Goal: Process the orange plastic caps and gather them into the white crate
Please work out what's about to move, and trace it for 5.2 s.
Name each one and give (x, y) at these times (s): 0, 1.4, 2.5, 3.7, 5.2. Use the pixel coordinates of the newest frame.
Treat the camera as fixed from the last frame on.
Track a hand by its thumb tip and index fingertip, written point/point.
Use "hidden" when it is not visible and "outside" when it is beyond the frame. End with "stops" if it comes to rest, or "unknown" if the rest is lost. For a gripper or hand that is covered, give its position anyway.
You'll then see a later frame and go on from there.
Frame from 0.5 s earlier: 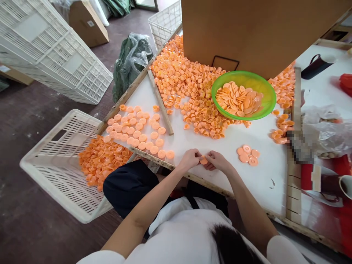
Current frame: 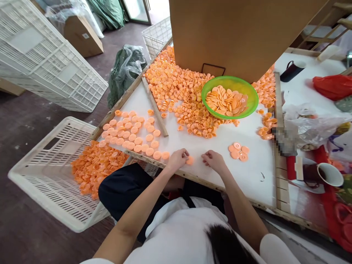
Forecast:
orange plastic disc: hidden (204, 157) (200, 157) (157, 151) hidden
orange plastic disc: hidden hidden hidden (238, 146) (194, 160)
left hand: (186, 159)/(187, 157) (194, 152)/(196, 154) (199, 155)/(197, 156) (191, 135)/(190, 130) (186, 164)/(194, 157)
right hand: (203, 155)/(206, 157) (205, 156)/(207, 155) (196, 153)/(201, 155) (235, 147)/(237, 142) (197, 164)/(194, 164)

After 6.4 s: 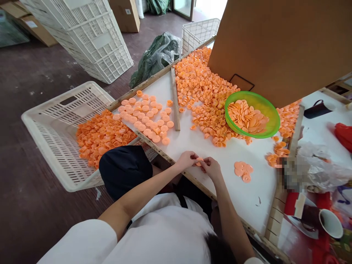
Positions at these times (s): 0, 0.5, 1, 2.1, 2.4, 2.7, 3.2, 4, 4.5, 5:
orange plastic disc: hidden hidden hidden (241, 163) (226, 160) (217, 163) (203, 162) (204, 162) (201, 160) (161, 138)
left hand: (200, 161)/(199, 160) (198, 161)/(199, 161) (199, 161)/(199, 160) (195, 131)/(199, 128) (206, 163)/(208, 157) (204, 164)/(207, 161) (203, 162)/(202, 162) (202, 164)/(202, 163) (198, 160)/(199, 158) (193, 137)/(195, 135)
right hand: (200, 160)/(203, 163) (198, 159)/(202, 161) (198, 158)/(202, 160) (241, 163)/(241, 161) (227, 160)/(228, 158) (218, 162)/(219, 161) (204, 162)/(206, 163) (201, 165)/(205, 162) (206, 158)/(208, 161) (240, 167)/(241, 164)

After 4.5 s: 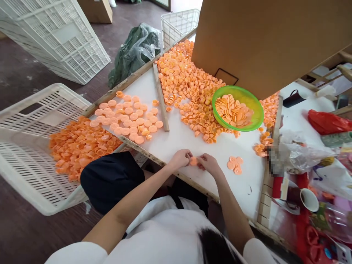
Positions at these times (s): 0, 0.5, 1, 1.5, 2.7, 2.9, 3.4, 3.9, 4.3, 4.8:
orange plastic disc: (193, 161) (149, 142) (149, 142) (149, 142) (149, 142) (149, 142) (149, 142) hidden hidden hidden
orange plastic disc: hidden (235, 161) (226, 155) (216, 158) (194, 161) (196, 159) (195, 163) (155, 145) stops
orange plastic disc: hidden hidden hidden hidden hidden hidden hidden (232, 164) (227, 164) (201, 161)
small orange cup piece: hidden hidden hidden hidden hidden hidden hidden hidden (210, 143) (195, 158)
left hand: (190, 160)/(191, 158) (183, 139)/(185, 136) (191, 147)/(193, 148) (205, 146)/(204, 140) (194, 159)/(193, 160) (194, 159)/(194, 159) (195, 159)/(194, 159) (177, 142)/(179, 140) (210, 146)/(209, 148) (195, 162)/(196, 158)
right hand: (198, 157)/(200, 160) (231, 161)/(232, 159) (229, 156)/(228, 154) (219, 158)/(218, 157) (195, 162)/(197, 162) (195, 163)/(198, 161) (193, 158)/(196, 159) (232, 166)/(233, 161) (229, 164)/(228, 164) (203, 161)/(203, 162)

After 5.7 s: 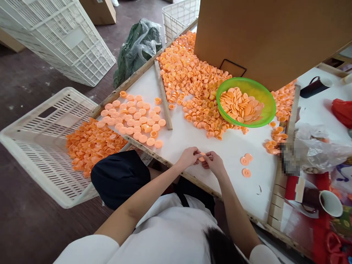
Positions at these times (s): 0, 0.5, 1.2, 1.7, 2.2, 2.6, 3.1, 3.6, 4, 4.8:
orange plastic disc: (202, 157) (202, 157) (190, 154) (162, 150) (162, 150) (162, 150) (162, 150) (162, 150) (162, 150) hidden
orange plastic disc: (245, 161) (245, 161) (245, 161) (243, 160) (240, 161) (209, 160) (195, 158) (195, 157) (195, 157) (157, 146)
left hand: (202, 155)/(201, 156) (203, 155)/(201, 155) (188, 152)/(187, 152) (210, 138)/(210, 131) (196, 158)/(199, 154) (195, 155)/(195, 153) (195, 155)/(194, 155) (194, 155)/(193, 155) (194, 154)/(194, 154) (213, 141)/(219, 135)
right hand: (202, 155)/(205, 157) (202, 152)/(204, 155) (214, 156)/(217, 154) (240, 162)/(243, 157) (238, 162)/(237, 159) (213, 157)/(211, 158) (197, 155)/(199, 156) (193, 159)/(197, 156) (194, 153)/(196, 155) (234, 158)/(235, 151)

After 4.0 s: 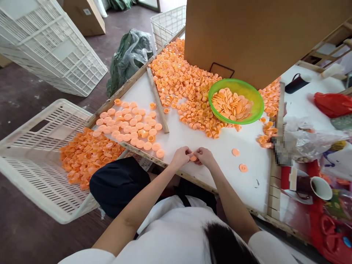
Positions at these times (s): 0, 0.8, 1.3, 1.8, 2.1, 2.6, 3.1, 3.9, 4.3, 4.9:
orange plastic disc: (194, 157) (155, 149) (155, 149) (155, 149) (155, 149) (155, 149) (155, 149) hidden hidden hidden
orange plastic disc: (235, 152) (235, 152) (229, 152) (211, 163) (195, 160) (194, 155) (193, 156) (163, 149) stops
orange plastic disc: (243, 168) (243, 168) (243, 168) (243, 168) (243, 168) (243, 168) (243, 168) (243, 168) (235, 162) (222, 158)
left hand: (193, 154)/(193, 154) (210, 140)/(215, 134) (198, 155)/(199, 150) (191, 156)/(192, 154) (193, 154)/(193, 155) (195, 154)/(192, 155) (193, 155)/(192, 155) (159, 146)/(161, 142) (194, 130)/(194, 124) (194, 160)/(196, 155)
right hand: (192, 153)/(195, 154) (231, 155)/(232, 148) (225, 155)/(224, 149) (213, 158)/(214, 158) (197, 155)/(199, 154) (194, 155)/(197, 154) (193, 157)/(196, 155) (236, 163)/(242, 159) (231, 163)/(234, 158) (222, 157)/(220, 154)

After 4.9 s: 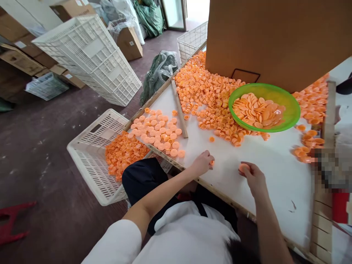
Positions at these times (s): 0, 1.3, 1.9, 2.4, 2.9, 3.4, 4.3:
orange plastic disc: (244, 168) (213, 165) (211, 168) (185, 153) hidden hidden hidden
batch of assembled orange caps: (157, 131) (157, 131) (157, 131) (152, 133) (149, 126) (148, 121) (124, 149)
left hand: (212, 167)/(214, 162) (213, 163)/(212, 165) (210, 165)/(211, 166) (187, 156)/(185, 147) (151, 136)/(150, 133) (149, 135)/(138, 125) (130, 149)/(130, 145)
right hand: (243, 166)/(242, 164) (210, 167)/(215, 165) (211, 162)/(215, 165) (211, 163)/(214, 164) (212, 162)/(215, 164) stops

